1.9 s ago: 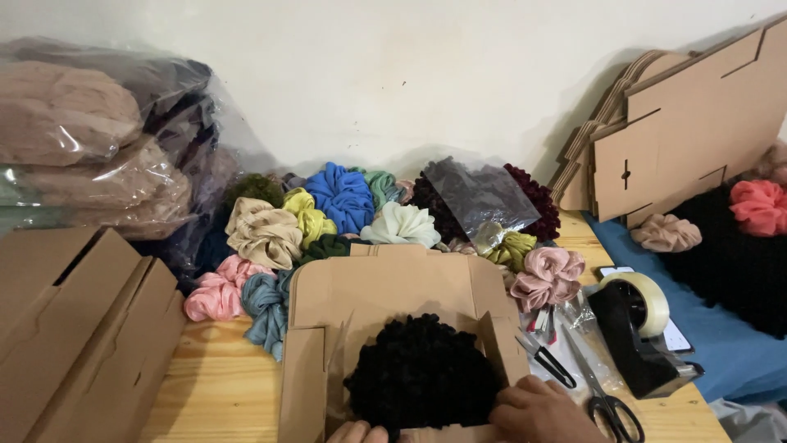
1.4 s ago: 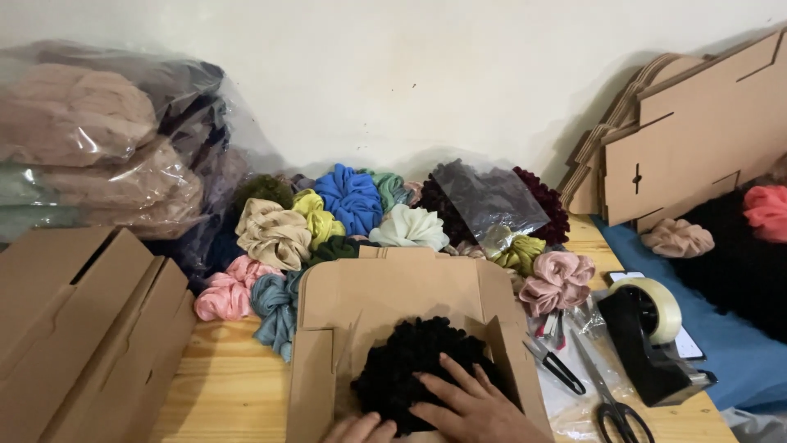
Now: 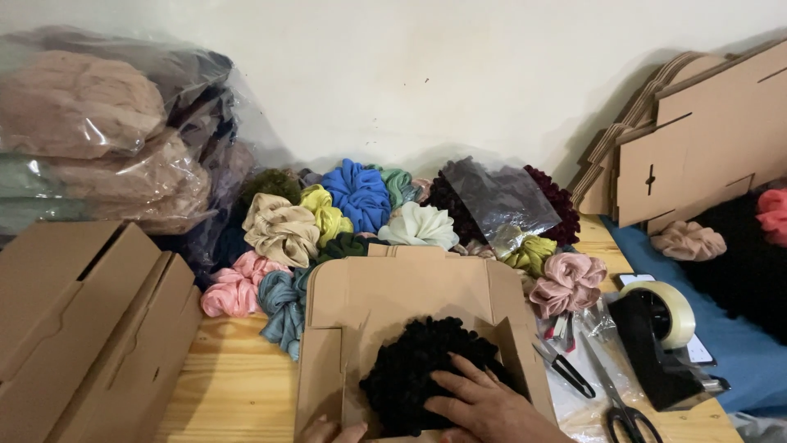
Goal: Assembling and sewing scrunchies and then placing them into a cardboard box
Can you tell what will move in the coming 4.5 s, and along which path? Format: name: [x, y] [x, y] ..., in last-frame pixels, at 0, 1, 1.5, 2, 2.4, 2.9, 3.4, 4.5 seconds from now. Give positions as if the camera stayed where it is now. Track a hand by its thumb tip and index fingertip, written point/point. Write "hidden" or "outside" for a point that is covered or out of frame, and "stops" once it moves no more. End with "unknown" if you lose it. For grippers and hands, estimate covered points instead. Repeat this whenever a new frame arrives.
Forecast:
black fluffy scrunchie: [430, 374] [432, 371] [435, 372] [433, 374] [428, 393] [445, 396] stops
right hand: [442, 432]/[424, 404] [470, 435]/[446, 402] outside/[468, 435] [462, 398]/[456, 343] [444, 417]/[433, 405] [512, 371]/[515, 334] [533, 366]/[526, 340] [540, 383]/[515, 337]

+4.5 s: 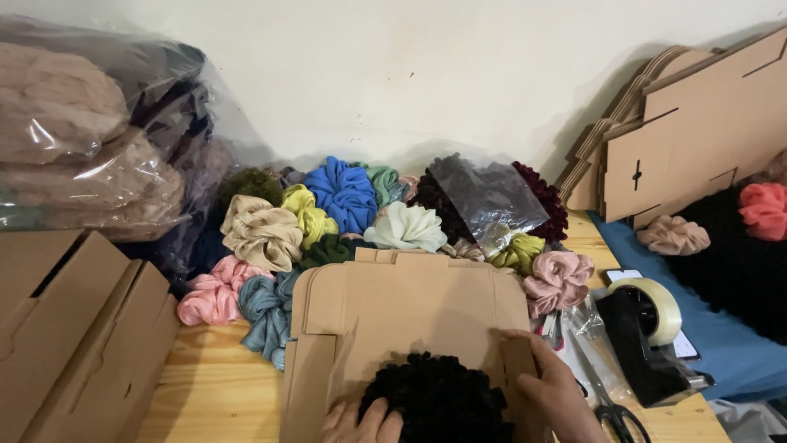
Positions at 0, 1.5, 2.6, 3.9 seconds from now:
black fluffy scrunchie: [433, 400] [427, 404] [422, 415] [442, 424]
left hand: [420, 434]/[400, 415] [404, 426]/[412, 399] [392, 430]/[414, 396] [427, 440]/[415, 414]
right hand: [530, 384]/[504, 337] [460, 423]/[445, 383] [440, 439]/[429, 410] [517, 336]/[523, 344]

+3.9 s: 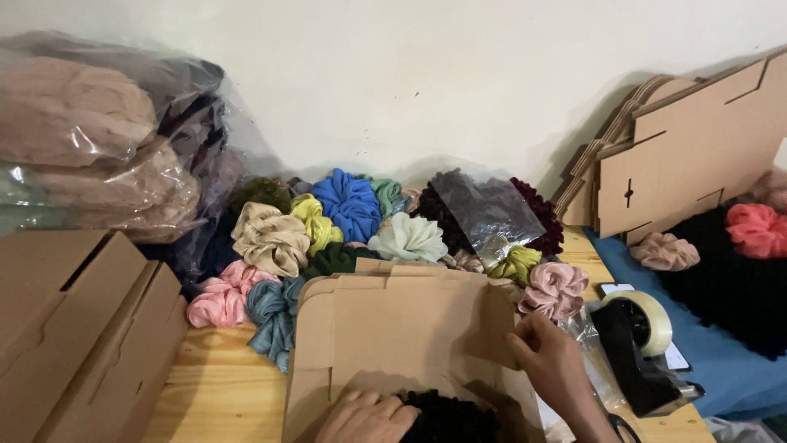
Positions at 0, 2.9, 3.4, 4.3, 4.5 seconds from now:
black fluffy scrunchie: [445, 418] hidden outside hidden hidden
cardboard mailer box: [428, 394] [422, 416] [414, 422] [426, 426] [432, 426]
left hand: [428, 441]/[416, 417] [374, 437]/[379, 425] [426, 416]/[434, 390] [335, 426]/[353, 404] [343, 416]/[356, 393]
right hand: [515, 341]/[520, 349] outside [311, 430]/outside outside outside

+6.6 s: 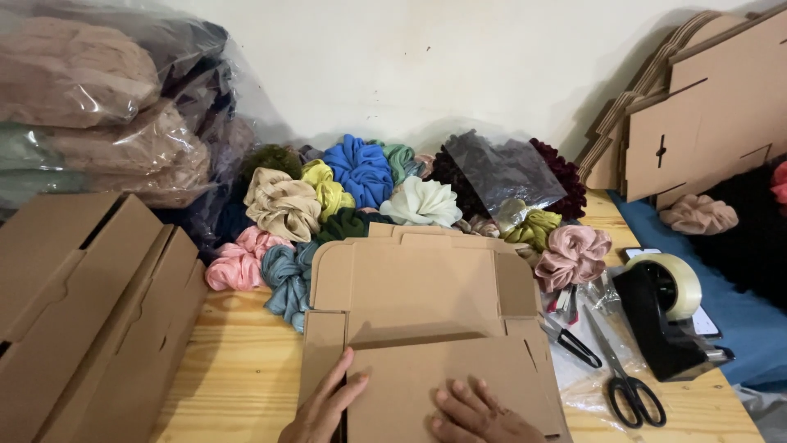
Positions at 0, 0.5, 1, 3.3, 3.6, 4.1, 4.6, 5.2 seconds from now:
cardboard mailer box: [445, 394] [446, 393] [439, 388] [220, 354] stops
left hand: outside/[367, 375] [367, 428]/[375, 396] [369, 391]/[332, 343] outside outside outside outside outside/[2, 408]
right hand: [454, 439]/[437, 419] outside/[436, 410] [526, 407]/[539, 353] [500, 426]/[475, 367] [277, 420]/[250, 360] [53, 402]/[102, 294] [39, 405]/[99, 297] [208, 378]/[208, 298]

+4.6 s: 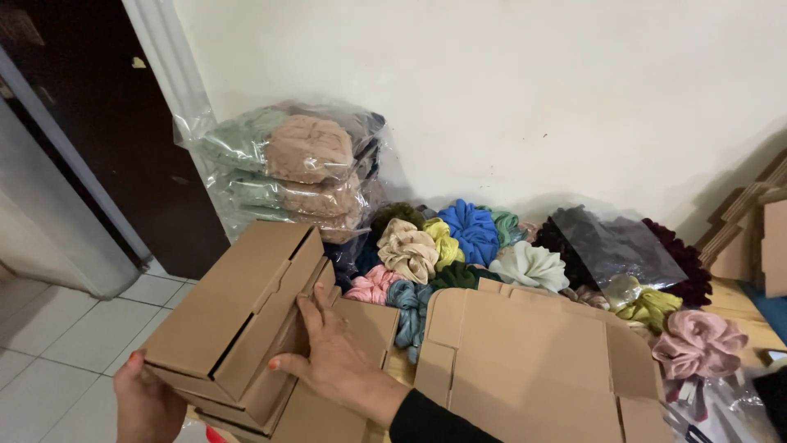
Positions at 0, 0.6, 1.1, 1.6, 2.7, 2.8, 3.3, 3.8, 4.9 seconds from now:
dark brown fluffy scrunchie: [563, 246] [563, 246] [563, 246] [563, 246] [563, 246] [563, 246] [563, 246] [575, 246] [607, 321]
small clear plastic bag: [617, 252] [617, 252] [617, 252] [617, 252] [617, 252] [617, 252] [644, 243] [658, 250] [652, 243]
small thin metal tool: hidden hidden [763, 401] hidden hidden hidden hidden hidden [720, 263]
left hand: [145, 356]/[174, 330] [167, 377]/[184, 376] unknown
right hand: [271, 361]/[300, 296] [380, 366]/[374, 310] [711, 376]/[696, 369] [776, 436]/[766, 431] [732, 298]/[716, 282] [684, 279]/[674, 272] [588, 270]/[599, 236] [612, 240]/[616, 255] [685, 273]/[666, 275]

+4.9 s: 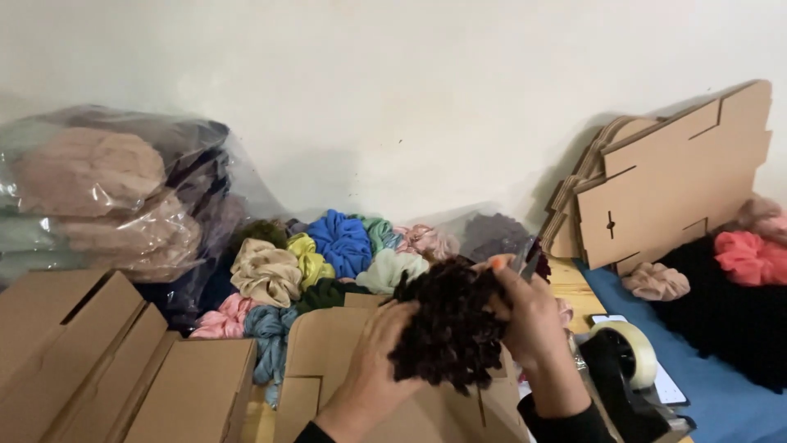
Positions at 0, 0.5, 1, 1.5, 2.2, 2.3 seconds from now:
dark brown fluffy scrunchie: [450, 322] [416, 337] [405, 338] [393, 335] stops
small thin metal tool: [521, 258] [447, 331] [436, 305] [425, 313] [407, 324] [407, 326]
left hand: [436, 364]/[415, 309] [406, 318]/[406, 307] [389, 337]/[394, 309] [378, 325]/[378, 327] [394, 350]/[388, 336] [396, 351]/[388, 336]
right hand: [497, 270]/[483, 274] [430, 328]/[425, 337] [417, 308]/[404, 303] [415, 324]/[398, 313] [419, 323]/[393, 331] [417, 325]/[393, 331]

